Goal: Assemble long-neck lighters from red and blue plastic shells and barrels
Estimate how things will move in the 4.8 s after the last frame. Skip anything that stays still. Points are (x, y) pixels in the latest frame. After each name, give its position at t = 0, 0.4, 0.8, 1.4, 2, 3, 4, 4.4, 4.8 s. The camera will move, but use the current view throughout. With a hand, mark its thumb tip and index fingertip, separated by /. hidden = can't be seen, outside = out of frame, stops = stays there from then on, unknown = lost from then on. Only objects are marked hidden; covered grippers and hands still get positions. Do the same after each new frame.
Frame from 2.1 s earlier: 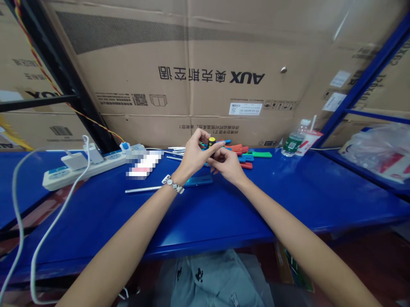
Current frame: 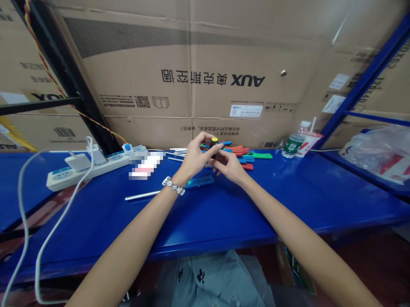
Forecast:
black and yellow screwdriver: (214, 148) (214, 148) (215, 147) (215, 148) (213, 146) (221, 176) hidden hidden hidden
blue long-neck lighter: (192, 183) (192, 183) (192, 183) (192, 183) (192, 183) (196, 181) (213, 178) (214, 181) (220, 175)
left hand: (225, 144)/(216, 142) (221, 143)/(219, 143) (220, 142)/(219, 142) (223, 144)/(212, 142) (219, 142)/(211, 140) (209, 166)/(208, 169) (200, 149)/(198, 159) (203, 153)/(198, 161) (198, 156)/(192, 166)
right hand: (205, 161)/(209, 160) (205, 160)/(208, 162) (205, 159)/(208, 162) (205, 158)/(212, 157) (206, 155)/(212, 157) (216, 169)/(218, 171) (201, 153)/(197, 164) (204, 156)/(198, 169) (214, 151)/(206, 161)

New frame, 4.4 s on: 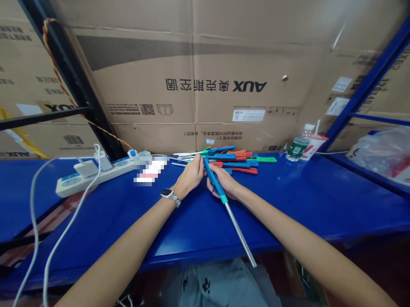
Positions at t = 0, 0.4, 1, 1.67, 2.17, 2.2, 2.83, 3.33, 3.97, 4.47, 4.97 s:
blue long-neck lighter: (218, 187) (224, 180) (223, 157) (216, 175) (213, 183) (213, 183) (217, 186) (217, 192) (216, 196) (217, 197) (223, 185)
green plastic collar: (224, 199) (228, 190) (216, 158) (206, 164) (203, 165) (203, 164) (205, 165) (186, 152) (183, 155) (176, 151) (184, 163)
left hand: (206, 158)/(202, 166) (201, 161)/(196, 171) (213, 158)/(212, 161) (204, 153)/(203, 160) (207, 156)/(203, 165) (207, 156)/(203, 166) (207, 159)/(205, 164) (186, 140)/(188, 150) (186, 147)/(183, 157) (177, 144)/(175, 152) (201, 176)/(200, 173)
right hand: (207, 161)/(201, 174) (217, 156)/(209, 166) (234, 146)/(234, 154) (205, 171)/(205, 172) (197, 166)/(201, 174) (197, 166)/(202, 174) (203, 162)/(206, 175) (200, 171)/(205, 181) (200, 174)/(205, 183) (201, 174)/(206, 183) (209, 159)/(211, 170)

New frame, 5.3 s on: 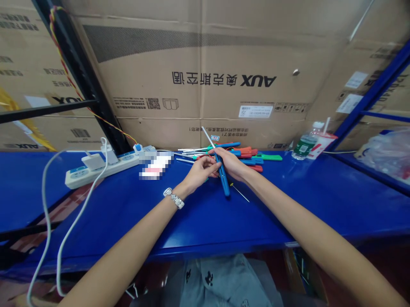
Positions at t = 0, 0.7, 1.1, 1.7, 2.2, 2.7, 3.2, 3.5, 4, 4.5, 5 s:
blue long-neck lighter: (220, 167) (216, 161) (218, 163) (215, 160) (213, 162) (213, 161) (214, 157) (214, 157) (216, 156) (216, 150) (217, 159)
green plastic collar: (194, 166) (204, 180) stops
blue plastic half shell: hidden hidden (223, 171) (209, 168) (207, 167) (208, 166) (190, 169) (194, 169) (200, 169) (205, 169) hidden
left hand: (223, 164)/(216, 165) (209, 155)/(205, 157) (210, 160)/(208, 161) (197, 152)/(197, 153) (198, 150)/(197, 151) (196, 150)/(197, 150) (203, 153)/(204, 155) (211, 167)/(210, 163) (206, 168)/(206, 167) (202, 140)/(207, 148) unknown
right hand: (211, 149)/(209, 154) (211, 163)/(210, 160) (216, 157)/(214, 159) (214, 165)/(210, 162) (210, 167)/(206, 160) (216, 169)/(206, 158) (220, 164)/(205, 157) (221, 166)/(205, 158) (226, 163)/(209, 155) (223, 160)/(214, 148) (223, 171)/(215, 155)

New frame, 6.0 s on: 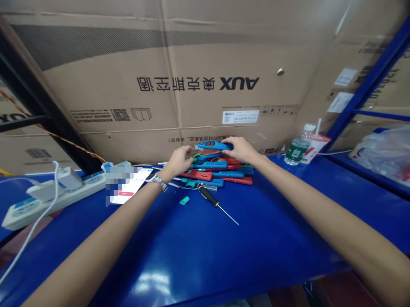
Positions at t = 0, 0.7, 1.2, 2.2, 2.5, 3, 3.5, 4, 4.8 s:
black and yellow screwdriver: (211, 199) (211, 199) (211, 199) (217, 200) (206, 187) (217, 175) (210, 180) (201, 181) (205, 181)
blue long-neck lighter: (213, 146) (207, 153) (210, 169) stops
blue long-neck lighter: (201, 182) (201, 182) (201, 182) (197, 207) (191, 208) (188, 207) (187, 207) (186, 209) (184, 213)
left hand: (193, 157)/(196, 153) (187, 156)/(191, 154) (179, 179)/(180, 175) (210, 222)/(205, 211) (199, 222)/(193, 214) (202, 221)/(195, 207) (205, 218)/(199, 209) stops
right hand: (223, 152)/(218, 145) (217, 159)/(211, 151) (208, 180)/(204, 172) (209, 202)/(212, 200) (203, 192)/(211, 192) (203, 181)/(209, 175) (198, 189)/(206, 184) (188, 193)/(207, 188) (189, 193)/(202, 189)

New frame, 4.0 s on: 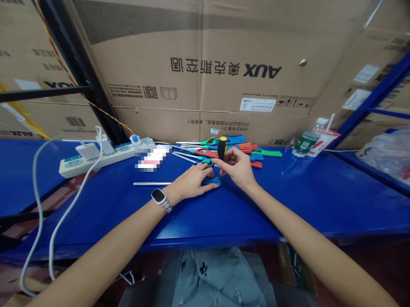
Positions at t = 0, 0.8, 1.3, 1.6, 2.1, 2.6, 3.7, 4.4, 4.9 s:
left hand: (220, 185)/(213, 181) (219, 186)/(215, 180) (218, 186)/(212, 181) (218, 177)/(215, 170) (234, 149)/(230, 141) (238, 147)/(229, 149) (235, 146)/(224, 144) (234, 145)/(224, 145) (232, 147)/(222, 141)
right hand: (211, 159)/(224, 160) (213, 159)/(220, 161) (211, 158)/(221, 160) (215, 162)/(215, 165) (210, 161)/(216, 159) (210, 163)/(218, 163) (212, 161)/(221, 163) (212, 160)/(216, 161) (209, 163)/(215, 160)

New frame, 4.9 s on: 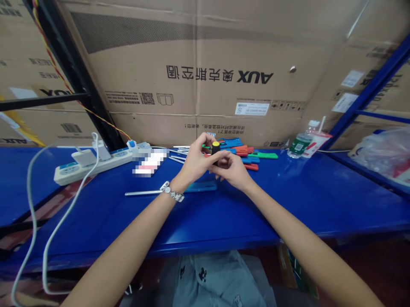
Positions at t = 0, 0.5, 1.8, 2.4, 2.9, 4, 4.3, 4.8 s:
black and yellow screwdriver: (215, 153) (218, 152) (217, 156) (218, 153) (217, 153) (234, 176) (234, 177) hidden
blue long-neck lighter: (195, 188) (195, 188) (195, 188) (195, 188) (195, 188) (197, 188) (196, 187) (202, 181)
left hand: (229, 151)/(218, 145) (230, 152)/(217, 146) (226, 151)/(218, 150) (228, 152)/(217, 147) (225, 150)/(218, 144) (214, 180)/(214, 183) (215, 179)/(214, 184) (217, 170)/(216, 174)
right hand: (207, 167)/(213, 164) (208, 165)/(214, 162) (207, 169)/(212, 167) (207, 166)/(213, 164) (209, 166)/(216, 166) (231, 177)/(238, 184) (231, 178)/(237, 185) (217, 174)/(220, 169)

